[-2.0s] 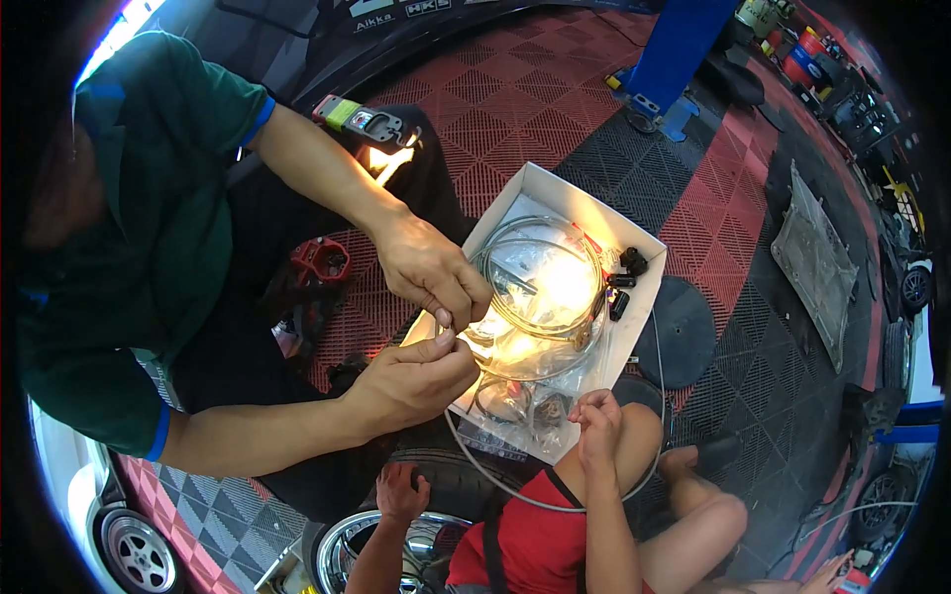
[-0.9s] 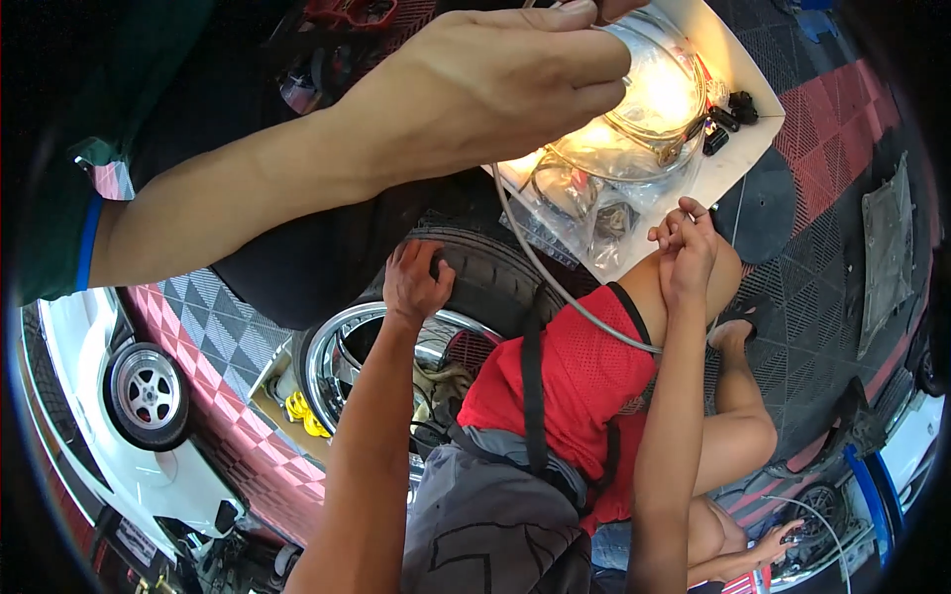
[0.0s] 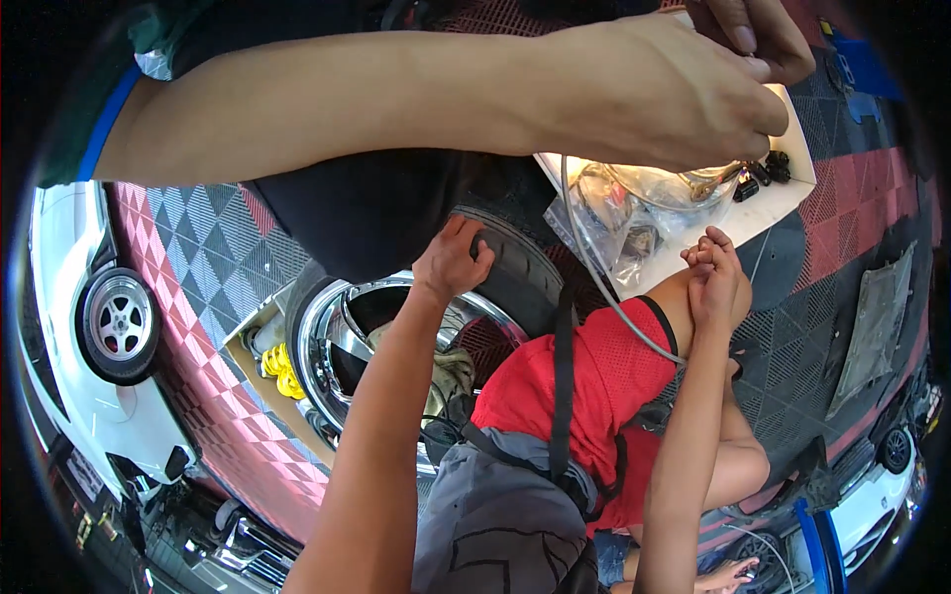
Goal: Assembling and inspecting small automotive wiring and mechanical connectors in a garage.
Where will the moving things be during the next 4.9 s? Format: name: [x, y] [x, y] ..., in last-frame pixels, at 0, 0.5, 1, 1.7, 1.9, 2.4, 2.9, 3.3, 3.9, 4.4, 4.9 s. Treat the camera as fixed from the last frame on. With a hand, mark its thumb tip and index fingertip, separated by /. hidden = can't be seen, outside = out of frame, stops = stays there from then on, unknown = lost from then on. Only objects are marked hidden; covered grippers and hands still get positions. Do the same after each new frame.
left hand: [483, 245]/[481, 229] [480, 249]/[478, 231] [478, 246]/[479, 229] [467, 243]/[468, 227] [466, 241]/[464, 225] [473, 233]/[468, 215] [492, 243]/[480, 226] [486, 242]/[475, 223] [474, 232]/[470, 217] [479, 247]/[476, 231] [478, 245]/[475, 229]
right hand: [705, 240]/[707, 228] [708, 452]/[714, 443] [754, 422]/[765, 410] [615, 577]/[624, 556] [550, 593]/[559, 581] [585, 529]/[599, 496] [599, 480]/[621, 451] [703, 516]/[709, 508] [711, 502]/[727, 486] [722, 498]/[735, 479] unknown

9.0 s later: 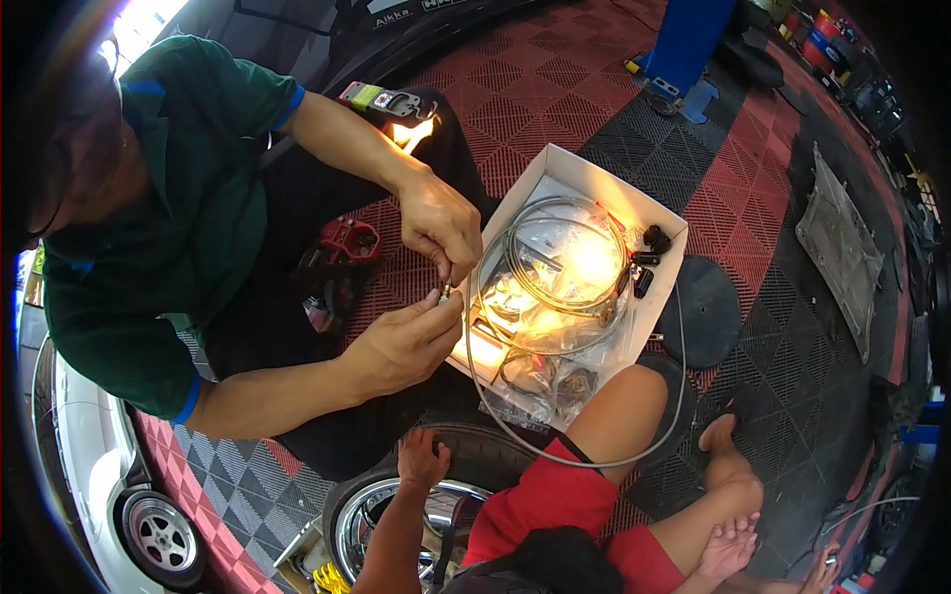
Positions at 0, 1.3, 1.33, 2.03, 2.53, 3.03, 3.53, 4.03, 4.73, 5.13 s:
left hand: [441, 446]/[435, 437] [430, 446]/[422, 434] [428, 442]/[421, 429] [477, 399]/[488, 379] [426, 439]/[418, 433] [433, 436]/[421, 432] [440, 443]/[433, 432] [422, 408]/[411, 390] [424, 358]/[412, 343] [410, 373]/[398, 361]
right hand: [753, 535]/[757, 511] [747, 535]/[747, 510] [739, 529]/[741, 506] [745, 558]/[755, 536] [752, 572]/[760, 550] [755, 574]/[763, 553] [725, 521]/[730, 512] [695, 409]/[695, 411] [690, 380]/[696, 376] [704, 388]/[708, 388]

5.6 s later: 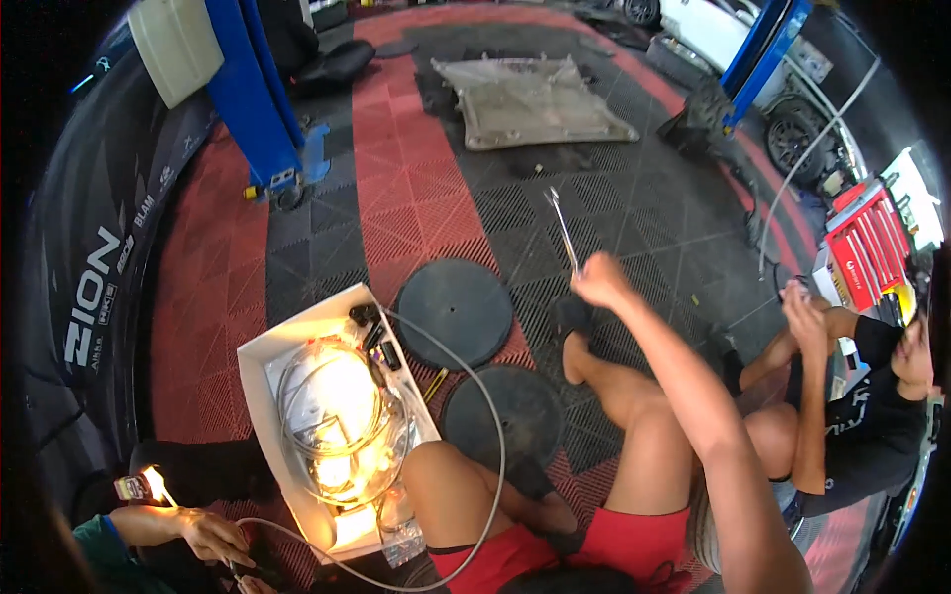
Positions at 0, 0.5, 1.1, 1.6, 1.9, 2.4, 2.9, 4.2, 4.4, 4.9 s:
silver combination wrench: [566, 236] [563, 256] [558, 284] [524, 341] [530, 293] [548, 301] [549, 394] [545, 296] [561, 384] [544, 339]
left hand: outside outside outside outside outside [383, 572]/[378, 563] [385, 582]/[373, 578] outside stops
right hand: [563, 284]/[576, 280] [570, 311]/[575, 305] [565, 341]/[569, 330] [562, 352]/[559, 342] [563, 342]/[569, 337] [573, 321]/[585, 313] [526, 406]/[522, 400] [579, 330]/[585, 310] [566, 369]/[567, 348] [568, 345]/[574, 324]

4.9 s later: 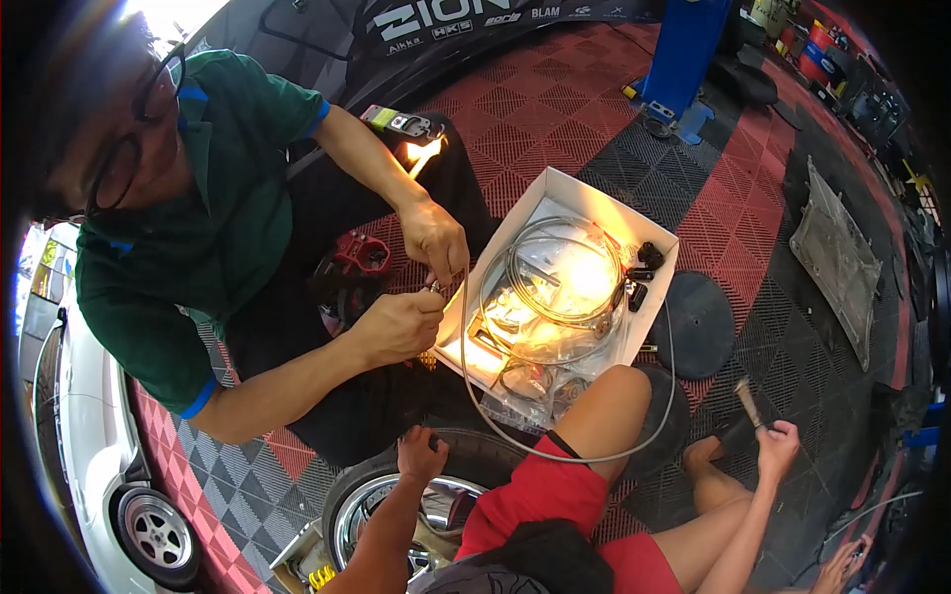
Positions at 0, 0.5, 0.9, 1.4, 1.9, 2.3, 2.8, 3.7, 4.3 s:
silver combination wrench: [753, 411] [784, 381] [732, 445] [715, 455] [741, 417] [731, 428] [714, 451] [722, 438] [743, 413]
right hand: [765, 429]/[778, 423] [781, 417]/[791, 416] [757, 432]/[767, 427] [730, 454]/[737, 445] [756, 435]/[764, 432] [753, 433]/[763, 428] [741, 444]/[749, 438] [739, 442]/[745, 437] [756, 427]/[765, 422]

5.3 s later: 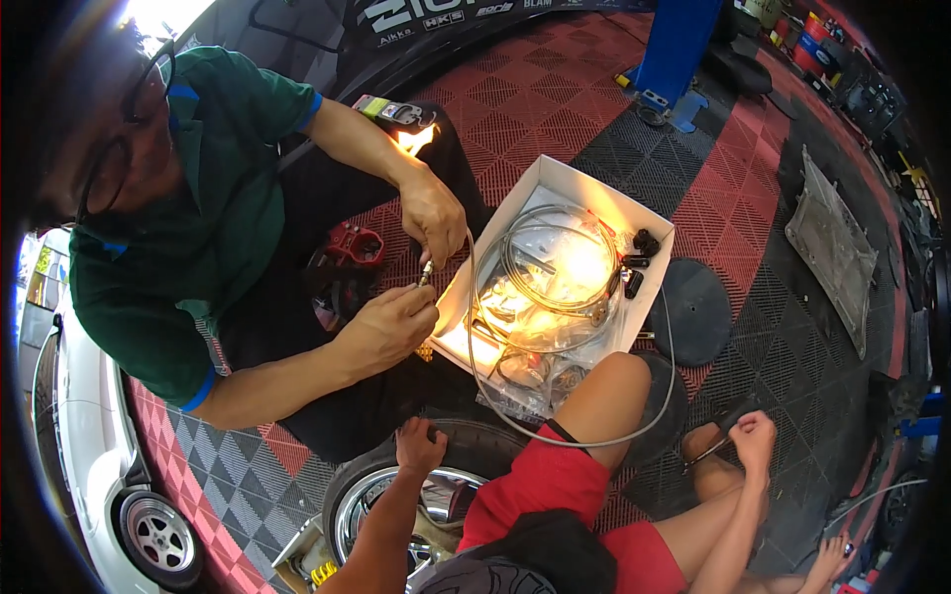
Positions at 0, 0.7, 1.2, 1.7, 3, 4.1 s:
silver combination wrench: [710, 450] [722, 430] [730, 414] [737, 398] [740, 365] [748, 356]
right hand: [739, 429]/[744, 424] [747, 420]/[753, 413] [748, 422]/[757, 424] [760, 406]/[762, 410] [758, 387]/[759, 390] [749, 394]/[754, 397]

